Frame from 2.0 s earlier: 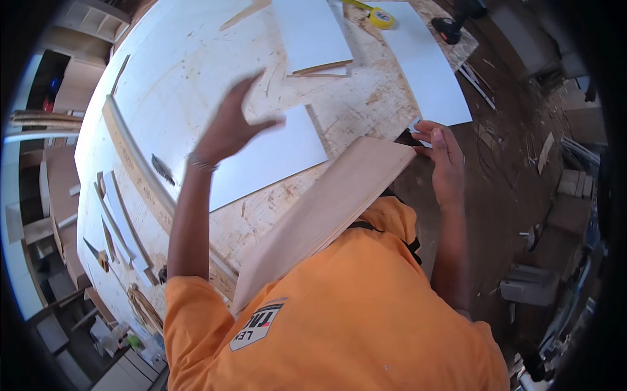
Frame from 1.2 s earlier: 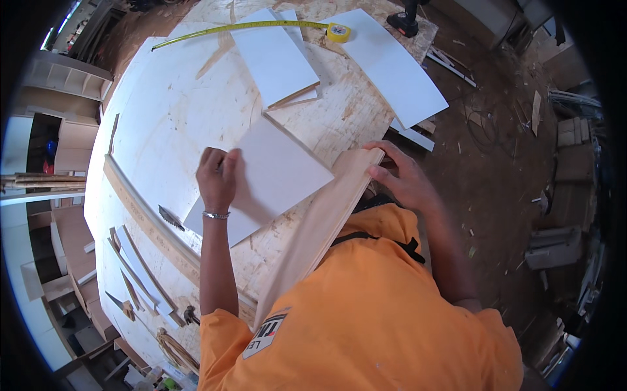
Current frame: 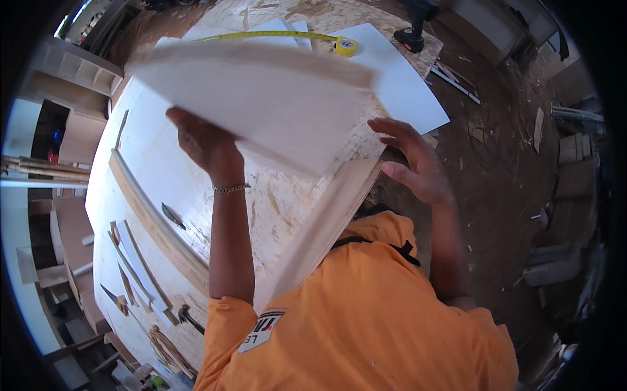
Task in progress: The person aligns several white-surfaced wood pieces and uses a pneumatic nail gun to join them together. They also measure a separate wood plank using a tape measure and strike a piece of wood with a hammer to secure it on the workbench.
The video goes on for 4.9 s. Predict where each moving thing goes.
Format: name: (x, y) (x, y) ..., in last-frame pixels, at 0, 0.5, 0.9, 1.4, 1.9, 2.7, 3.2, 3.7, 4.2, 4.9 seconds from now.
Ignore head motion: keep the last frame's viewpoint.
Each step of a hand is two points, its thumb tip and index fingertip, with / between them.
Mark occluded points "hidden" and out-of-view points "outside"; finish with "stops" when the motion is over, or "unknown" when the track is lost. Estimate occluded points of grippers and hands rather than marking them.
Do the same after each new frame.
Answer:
large brown plywood board: (321, 225) (307, 232) (312, 228) (310, 221) (315, 219) (294, 237) (285, 249) (291, 248) (320, 266) (326, 244)
small white-faced plywood board: (260, 103) (308, 80) (251, 124) (258, 122) (280, 106) (152, 104) (131, 130) (159, 137) (226, 130) (299, 163)
left hand: (169, 114)/(199, 99) (229, 66)/(248, 82) (202, 99)/(208, 92) (162, 105)/(180, 76) (206, 96)/(229, 78) (297, 183)/(304, 146) (282, 178)/(292, 156) (286, 182)/(307, 151) (350, 204)/(380, 175) (266, 143)/(251, 107)
right hand: (386, 165)/(380, 122) (338, 146)/(343, 120) (347, 159)/(338, 127) (351, 181)/(347, 166) (344, 186)/(343, 150) (345, 151)/(328, 139) (340, 158)/(319, 147) (349, 153)/(324, 135) (416, 201)/(391, 164) (432, 213)/(430, 195)

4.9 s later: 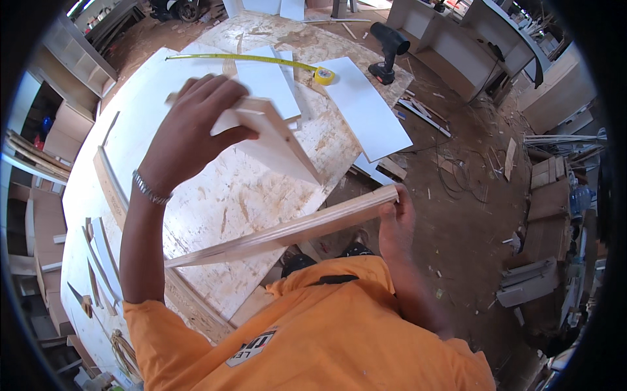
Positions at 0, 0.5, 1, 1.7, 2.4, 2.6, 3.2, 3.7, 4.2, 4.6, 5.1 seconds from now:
large brown plywood board: (289, 233) (491, 192) (507, 176) (497, 148) (494, 128) (488, 122) (487, 99) (480, 93) (413, 79) (411, 77) (402, 81)
small white-faced plywood board: (269, 135) (387, 30) (482, 48) (372, 1) (313, 50) stops
long white laminated panel: (364, 108) (364, 108) (364, 108) (364, 108) (364, 108) (362, 112) (379, 123) (293, 182) (187, 164) (210, 169) (230, 142)
left hand: (247, 131)/(240, 100) outside (491, 33)/(492, 28) outside (333, 81)/(325, 66) (364, 141)/(332, 151) (376, 171)/(365, 175) (321, 296)/(301, 287) (203, 217)/(204, 211) (226, 210)/(241, 216) (382, 68)/(370, 61)
right hand: (384, 203)/(383, 193) (467, 211)/(462, 205) (504, 210)/(510, 214) (533, 172)/(535, 178) (524, 134)/(527, 141) (514, 128)/(517, 132) (500, 98)/(501, 101) (500, 78)/(495, 82) (461, 46)/(451, 48) (446, 57)/(438, 59) (428, 58)/(422, 58)

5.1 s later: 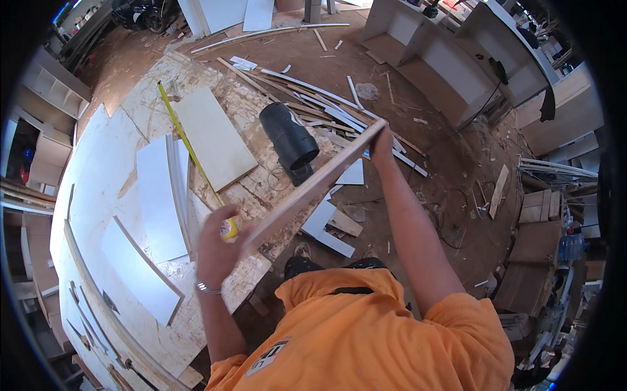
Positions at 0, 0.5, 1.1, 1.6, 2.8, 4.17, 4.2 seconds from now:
large brown plywood board: (313, 188) (316, 180) (333, 210) (309, 194) (338, 158) stops
blue and black nail gun: (499, 70) (499, 70) (499, 70) (499, 70) (499, 70) (500, 89) (496, 86)
black air hose: (446, 223) (446, 223) (446, 223) (446, 223) (446, 223) (496, 96) (493, 95)
left hand: (246, 223)/(234, 206) (278, 210)/(259, 209) (312, 257)/(308, 236) (307, 237)/(297, 211) (444, 157)/(434, 143) (504, 85)/(500, 85) (504, 84)/(499, 84)
right hand: (380, 118)/(370, 118) (399, 179)/(395, 183) (419, 241)/(417, 244) (370, 184)/(368, 170) (451, 219)/(446, 221) (494, 73)/(497, 72) (494, 73)/(497, 72)

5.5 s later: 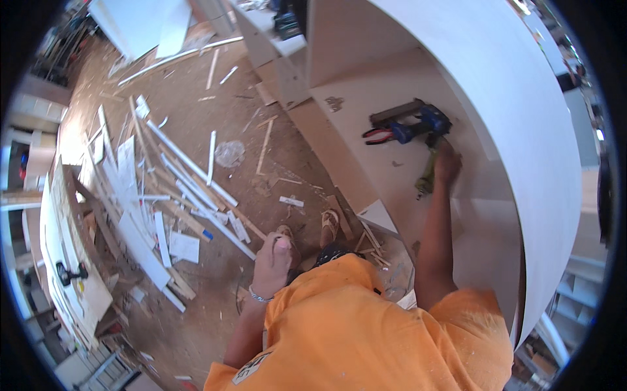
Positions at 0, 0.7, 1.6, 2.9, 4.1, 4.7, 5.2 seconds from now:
large brown plywood board: (95, 298) (95, 298) (95, 298) (95, 298) (93, 284) (73, 289) (72, 283)
green pneumatic nail gun: (430, 171) (404, 204) (94, 305) (93, 286) (121, 268) (102, 286) (87, 254)
black air hose: (282, 239) (273, 256) (150, 330) (108, 317) (133, 307) (114, 322) (108, 308)
left hand: (283, 241)/(287, 246) (283, 260)/(274, 249) (151, 331)/(147, 324) (96, 313)/(97, 299) (110, 304)/(100, 292) (85, 300)/(81, 287) (81, 300)/(82, 287)
right hand: (441, 144)/(450, 151) (393, 215)/(395, 205) (99, 322)/(102, 324) (92, 295)/(96, 298) (118, 275)/(123, 277) (98, 285)/(104, 287) (82, 263)/(89, 259)

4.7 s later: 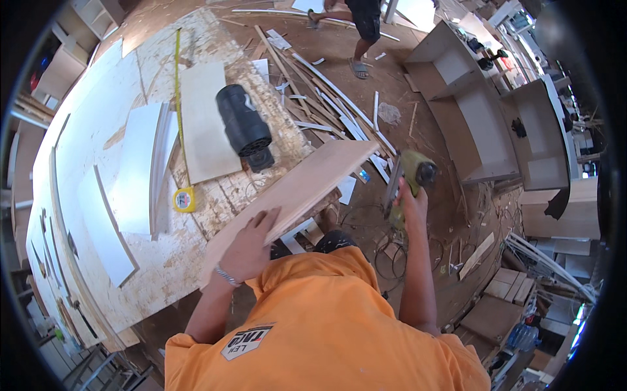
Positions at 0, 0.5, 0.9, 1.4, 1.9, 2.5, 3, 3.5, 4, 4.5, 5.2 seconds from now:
large brown plywood board: (289, 200) (308, 181) (293, 208) (286, 210) (290, 209) (288, 212) (308, 199) (313, 197) (317, 197) (312, 197) (303, 204)
small white-faced plywood board: (206, 122) (206, 122) (206, 122) (206, 122) (206, 122) (206, 122) (217, 122) (222, 118) (240, 122) (252, 126) (298, 31)
black cordless drill: (245, 125) (245, 125) (244, 127) (118, 211) (153, 258) (143, 253) stops
green pneumatic nail gun: (409, 181) (371, 126) (380, 121) (376, 118) (375, 118) (376, 126) (385, 138) (388, 136) (390, 136) (386, 141) (384, 142)
black air hose: (390, 259) (376, 236) (365, 218) (350, 195) (357, 189) (358, 207) (360, 223) (370, 224) (369, 216) (364, 218) (363, 212)
left hand: (267, 246)/(277, 207) (274, 243)/(267, 211) (265, 111)/(208, 101) (130, 221)/(99, 160) (157, 273)/(132, 233) (195, 103)/(178, 103) (212, 89)/(187, 92) (210, 89)/(184, 87) (251, 89)/(224, 80) (254, 91)/(226, 86) (300, 50)/(285, 25)
right hand: (401, 180)/(402, 186) (359, 137)/(360, 140) (373, 134)/(372, 137) (369, 127)/(368, 135) (376, 125)/(371, 137) (375, 138)/(373, 146) (380, 149)/(384, 154) (384, 145)/(382, 153) (385, 146)/(385, 154) (382, 150)/(383, 156) (377, 152)/(373, 157)

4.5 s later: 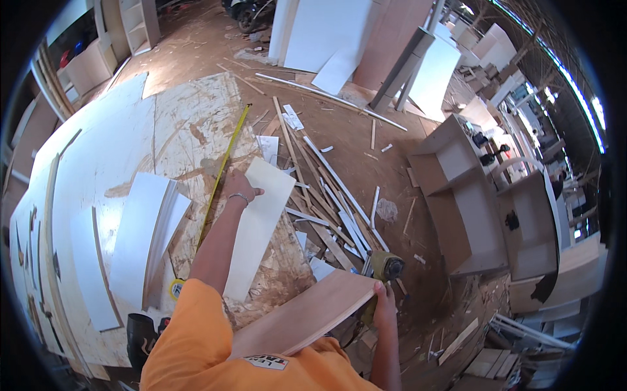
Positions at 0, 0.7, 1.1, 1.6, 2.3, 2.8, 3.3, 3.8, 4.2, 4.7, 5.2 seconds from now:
large brown plywood board: (306, 315) (296, 320) (304, 325) (312, 330) (295, 329) (304, 328) (317, 328) (320, 327) (314, 323) (315, 326) (319, 324)
small white-faced plywood board: (257, 227) (358, 222) (399, 253) (403, 248) (373, 269) (385, 274) (408, 282) (366, 274) (392, 268) (474, 294) (416, 285)
green pneumatic nail gun: (383, 270) (381, 270) (398, 283) (403, 294) (406, 288) (397, 287) stops
black air hose: (351, 337) (351, 331) (354, 339) (351, 349) (348, 350) (351, 350) (356, 350) (354, 346) (338, 341) (340, 340) hidden
left hand: (264, 191)/(238, 177) (325, 219)/(313, 177) (366, 253)/(373, 200) (368, 261)/(382, 208) (351, 312)/(362, 272) (406, 212)/(395, 222) (416, 287)/(403, 256) (347, 308)/(355, 280) (394, 284)/(373, 252) (426, 248)/(390, 207) (315, 239)/(338, 222)
right hand: (378, 283)/(378, 280) (373, 282)/(368, 280) (379, 292)/(379, 291) (383, 303)/(383, 302) (386, 298)/(385, 296) (383, 297)/(379, 293) (383, 298)/(373, 301) (382, 294)/(369, 298) (378, 294)/(371, 296) (383, 293)/(374, 294) (381, 294)/(368, 294)

